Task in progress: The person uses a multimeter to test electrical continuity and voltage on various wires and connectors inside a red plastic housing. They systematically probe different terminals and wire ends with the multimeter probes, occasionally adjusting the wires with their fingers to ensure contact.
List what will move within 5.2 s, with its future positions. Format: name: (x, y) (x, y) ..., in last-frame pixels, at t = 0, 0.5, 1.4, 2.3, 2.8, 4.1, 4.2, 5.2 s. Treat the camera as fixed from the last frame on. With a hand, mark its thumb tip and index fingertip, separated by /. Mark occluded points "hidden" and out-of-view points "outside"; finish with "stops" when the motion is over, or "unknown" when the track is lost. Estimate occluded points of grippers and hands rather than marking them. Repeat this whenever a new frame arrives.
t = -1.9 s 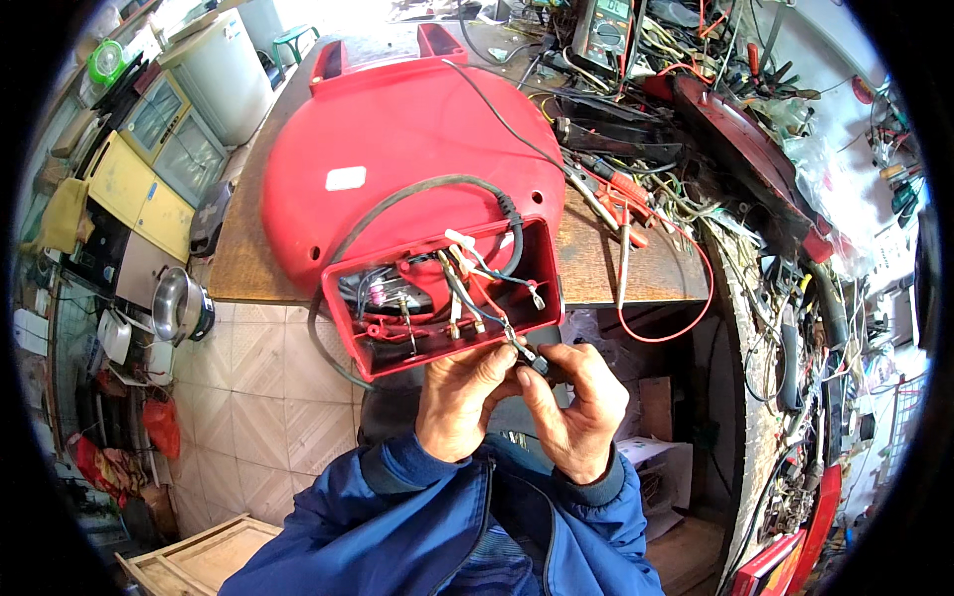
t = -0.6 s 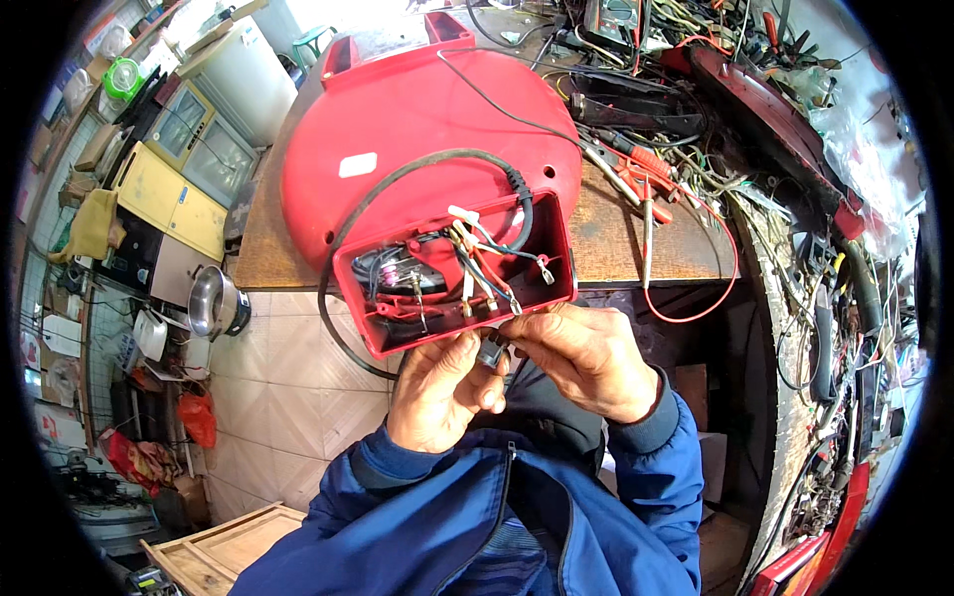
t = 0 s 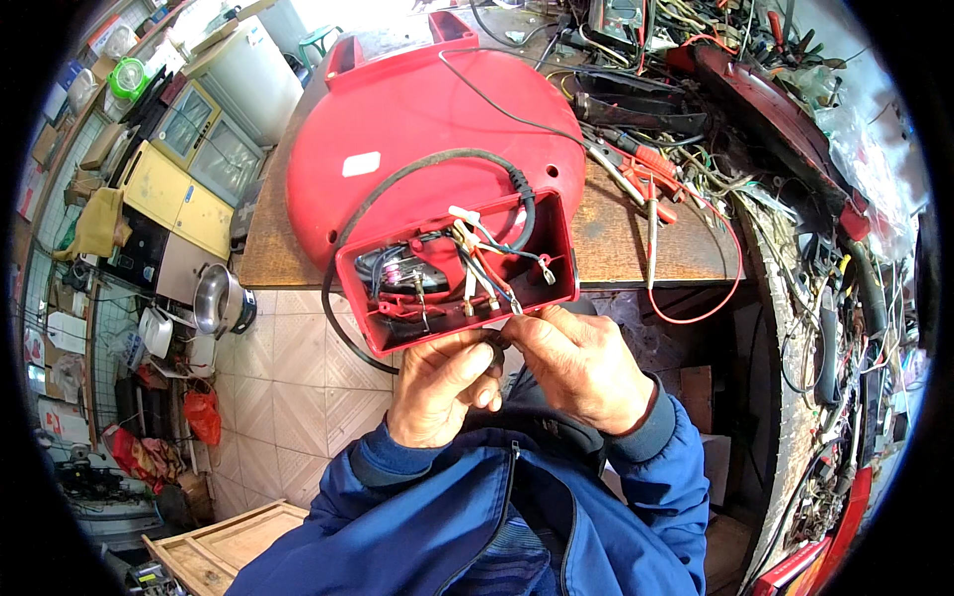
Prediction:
small black switch: (493, 352) (480, 377) (495, 358) (496, 383) hidden hidden hidden (415, 229)
bundle of wires with spade terminals: (487, 283) (512, 271) (509, 270) (514, 269) (510, 258) (497, 258) (496, 258) (474, 233)
left hand: (478, 348)/(499, 330) (484, 395)/(489, 358) (505, 378)/(507, 345) (506, 404)/(513, 366) (476, 304)/(498, 283) (460, 303)/(468, 285) (460, 303)/(468, 285) (424, 258)/(426, 190)
right hand: (535, 358)/(513, 323) (549, 331)/(535, 310) (545, 330)/(534, 307) (548, 336)/(560, 315) (545, 323)/(554, 301) (518, 349)/(539, 315) (513, 356)/(533, 313) (500, 268)/(499, 233)

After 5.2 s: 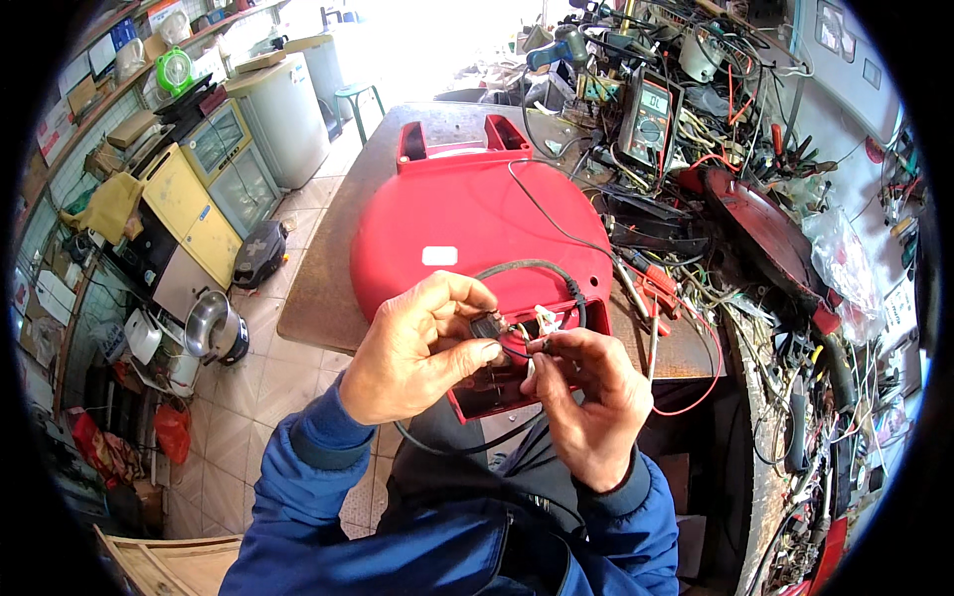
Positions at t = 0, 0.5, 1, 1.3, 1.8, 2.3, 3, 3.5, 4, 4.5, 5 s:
small black switch: (484, 326) (489, 326) (495, 331) (503, 335) (504, 340) (491, 323) (492, 324) (493, 332) (494, 336) (497, 339) (501, 344)
left hand: (489, 351)/(497, 296) (493, 350)/(494, 309) (495, 352)/(499, 312) (497, 354)/(507, 317) (498, 357)/(505, 323) (493, 343)/(493, 307) (489, 342)/(495, 302) (491, 353)/(491, 314) (492, 357)/(492, 318) (495, 357)/(498, 320) (502, 360)/(503, 325)
right hand: (545, 365)/(550, 339) (540, 352)/(539, 338) (538, 354)/(537, 339) (535, 355)/(536, 340) (535, 356)/(534, 342) (572, 354)/(583, 297) (556, 401)/(541, 374) (537, 350)/(544, 331) (535, 354)/(541, 337) (541, 362)/(539, 341) (540, 362)/(535, 339)

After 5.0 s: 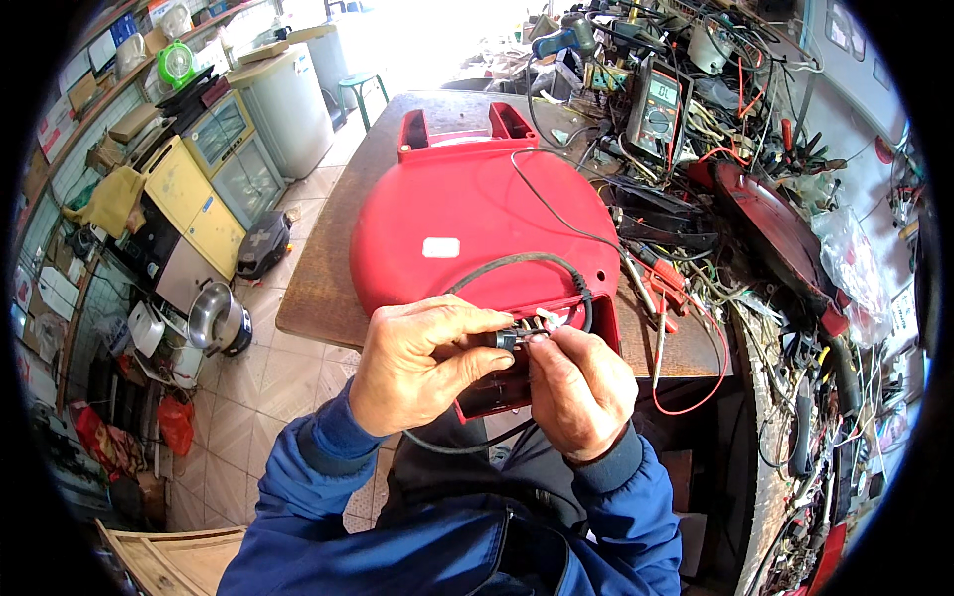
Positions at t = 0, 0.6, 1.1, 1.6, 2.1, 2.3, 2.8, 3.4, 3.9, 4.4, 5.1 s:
small black switch: (504, 340) (482, 311) (486, 329) (479, 329) (472, 330) (469, 330) (480, 332) (484, 329) (489, 339) (497, 385) (478, 394)
bundle of wires with spade terminals: (534, 329) (535, 329) (535, 332) (506, 333) (528, 332) (511, 326) (512, 325) (511, 325) (515, 324) (536, 349) (519, 354)
left hand: (505, 356)/(506, 320) (486, 329)/(498, 295) (483, 355)/(494, 312) (473, 378)/(492, 338) (468, 348)/(469, 310) (467, 349)/(467, 311) (474, 352)/(478, 316) (475, 347)/(479, 313) (478, 358)/(478, 321) (497, 406)/(492, 366) (478, 414)/(462, 369)
right hand: (544, 358)/(539, 335) (594, 367)/(610, 334) (577, 369)/(579, 347) (540, 348)/(527, 324) (546, 365)/(556, 345) (537, 364)/(538, 347) (526, 354)/(527, 334) (524, 349)/(526, 329) (519, 357)/(521, 337) (583, 395)/(595, 379) (663, 362)/(679, 353)

